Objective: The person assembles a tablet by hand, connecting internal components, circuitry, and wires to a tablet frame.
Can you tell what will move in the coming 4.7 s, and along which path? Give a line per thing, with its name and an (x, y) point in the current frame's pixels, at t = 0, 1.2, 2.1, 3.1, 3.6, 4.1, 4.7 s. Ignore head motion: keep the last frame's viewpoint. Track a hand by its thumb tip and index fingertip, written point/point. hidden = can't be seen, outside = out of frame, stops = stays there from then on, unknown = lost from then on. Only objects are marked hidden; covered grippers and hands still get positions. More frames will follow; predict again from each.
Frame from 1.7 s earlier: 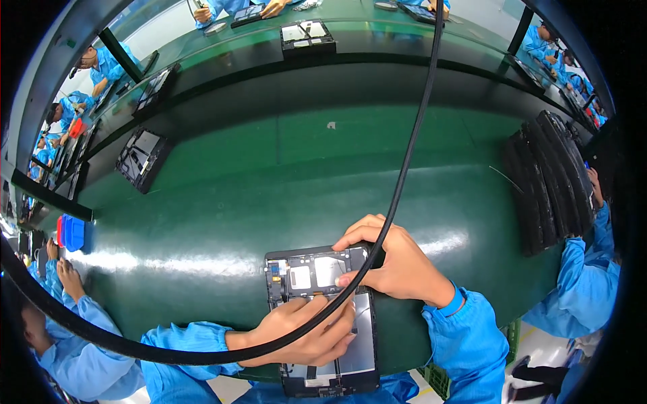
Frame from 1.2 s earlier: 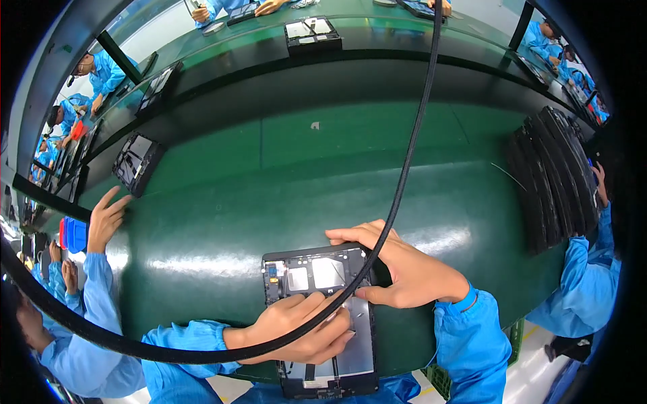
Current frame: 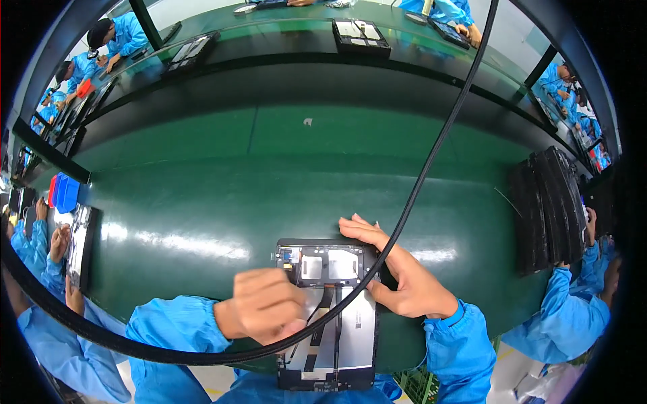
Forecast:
open black tablet assembly: (328, 313) (340, 309) (350, 311) stops
left hand: (306, 318)/(295, 315) (289, 377)/(283, 357) (297, 361)/(299, 350) (284, 335)/(301, 325) (299, 334)/(296, 322) (304, 328)/(297, 308) (300, 343)/(302, 312)
right hand: (377, 286)/(339, 234) (347, 333)/(337, 331) (332, 316)/(328, 316) (339, 312)/(325, 307) (330, 282)/(320, 279) (316, 281)/(314, 273) (324, 277)/(313, 271)

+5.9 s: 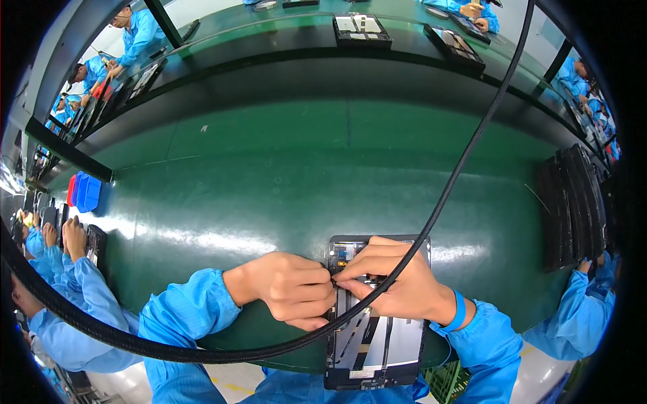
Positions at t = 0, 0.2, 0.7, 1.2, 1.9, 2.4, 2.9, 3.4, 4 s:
open black tablet assembly: (378, 311) (377, 313) (369, 315) (369, 313) (371, 305) (321, 123) (271, 112) stops
open black tablet assembly: hidden hidden hidden hidden (608, 197) (583, 187) (591, 170) (426, 247) (372, 306)
left hand: (330, 317)/(327, 297) (329, 317)/(327, 293) (326, 314)/(327, 285) (327, 305)/(328, 285) (335, 374)/(362, 365) (299, 174)/(312, 149) (286, 208)/(296, 182) (313, 249)/(311, 253) (334, 240)/(359, 208)
right hand: (353, 284)/(339, 277) (347, 284)/(343, 277) (350, 280)/(341, 265) (347, 279)/(337, 263) (467, 237)/(490, 190) (574, 230)/(596, 199) (580, 213)/(603, 185) (407, 297)/(465, 242) (417, 248)/(410, 232)

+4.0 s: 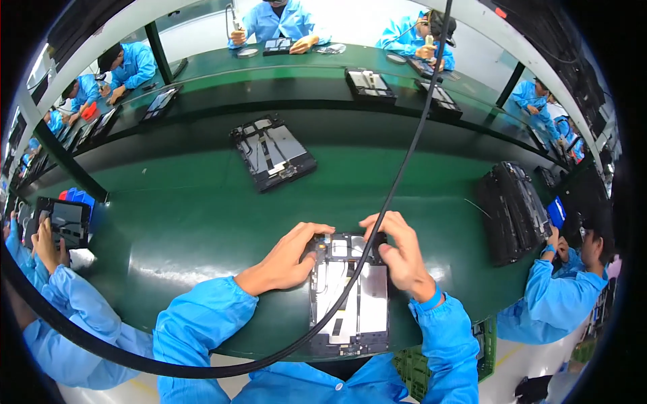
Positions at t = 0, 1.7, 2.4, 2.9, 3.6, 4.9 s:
open black tablet assembly: (349, 294) (352, 286) (360, 284) (367, 287) (392, 287) (396, 284)
left hand: (311, 256)/(330, 229) (318, 282)/(348, 242) (317, 289)/(329, 279) (330, 299)/(333, 278) (351, 297)/(378, 285) (386, 306)/(389, 297)
right hand: (378, 253)/(371, 241) (354, 275)/(358, 267) (362, 283)/(365, 276) (365, 281)/(374, 273) (407, 264)/(402, 250) (411, 267)/(399, 243)

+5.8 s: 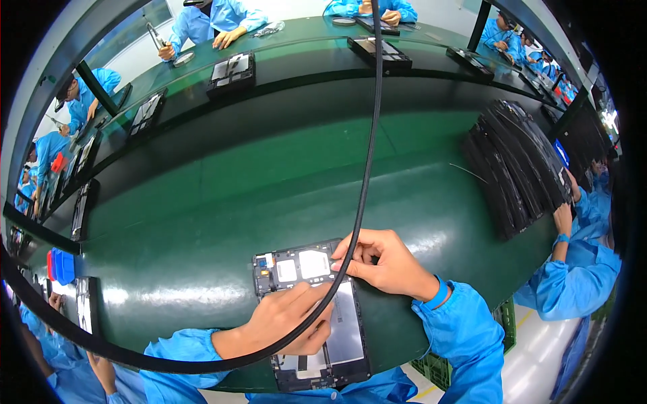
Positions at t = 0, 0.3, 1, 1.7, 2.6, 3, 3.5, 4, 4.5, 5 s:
open black tablet assembly: (310, 314) (310, 314) (309, 317) (309, 315) (309, 318) (308, 319) (306, 317) (300, 319) (304, 319) (294, 323)
left hand: (320, 317)/(329, 307) (317, 317)/(331, 302) (315, 314)/(328, 298) (317, 313)/(324, 292) (325, 318)/(328, 302) (323, 319)/(322, 307) (274, 320)/(275, 303) (258, 306)/(249, 286) (266, 306)/(258, 276) (266, 319)/(249, 293)
right hand: (335, 268)/(335, 259) (327, 266)/(329, 261) (316, 270)/(313, 255) (346, 279)/(305, 228) (350, 285)/(310, 225) (348, 283)/(308, 228) (350, 282)/(308, 223) (297, 304)/(271, 290) (303, 285)/(275, 260) (291, 311)/(287, 298)

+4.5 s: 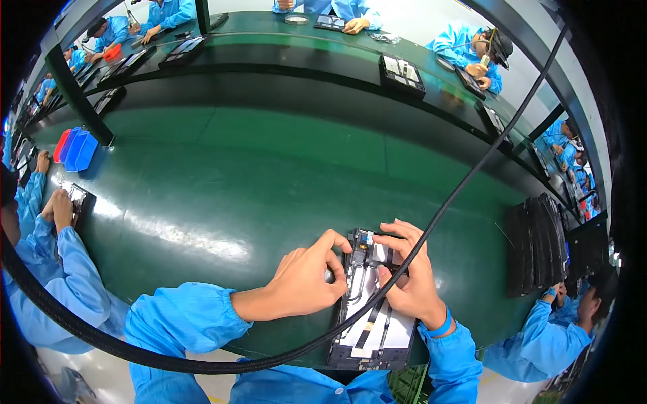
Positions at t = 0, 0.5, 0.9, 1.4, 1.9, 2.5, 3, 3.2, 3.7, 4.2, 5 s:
open black tablet assembly: (376, 301) (363, 308) (368, 290) (378, 278) (390, 280) (392, 280) (396, 277) (399, 277) (403, 276) (397, 269) (404, 275)
left hand: (339, 281)/(343, 250) (344, 293)/(345, 263) (322, 312)/(330, 310) (312, 338)/(321, 327) (311, 312)/(324, 302) (308, 310)/(328, 300) (312, 302)/(326, 291) (311, 298)/(328, 286) (324, 276)/(333, 267) (320, 276)/(336, 264) (315, 276)/(335, 266)
right hand: (383, 271)/(375, 241) (366, 291)/(370, 278) (362, 318)/(365, 311) (349, 309)/(349, 300) (352, 298)/(355, 288) (353, 285)/(359, 279) (346, 275)/(354, 268) (347, 273)/(354, 264) (350, 267)/(352, 259) (352, 265)/(360, 261) (357, 252)/(367, 207)

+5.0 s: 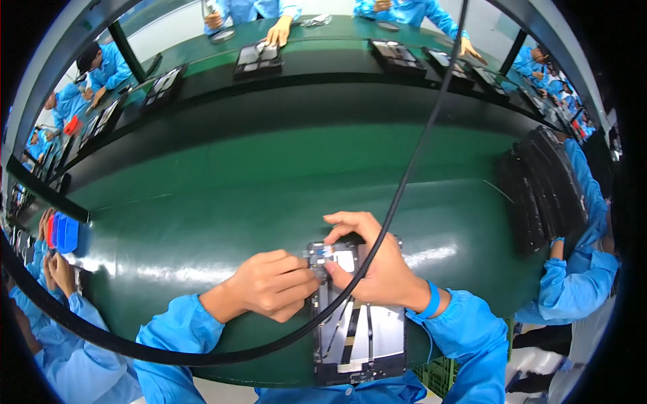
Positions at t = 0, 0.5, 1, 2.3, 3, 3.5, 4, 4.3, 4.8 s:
open black tablet assembly: (358, 310) (366, 283) (269, 120) (191, 141) stops
open black tablet assembly: hidden (578, 169) (549, 163) (288, 326) (284, 323) (275, 324) (276, 324) (273, 324) (270, 324)
left hand: (300, 298)/(316, 285) (338, 352)/(372, 337) (267, 164)/(280, 141) (261, 287)/(279, 252) (256, 314)/(262, 305) (249, 316)/(262, 306) stops
right hand: (333, 266)/(329, 217) (443, 197)/(457, 165) (551, 202)/(566, 174) (293, 300)/(290, 286) (301, 295)/(303, 290) (296, 294)/(298, 292) (297, 296)/(298, 291) (298, 297)/(291, 295) (292, 296)/(291, 284)

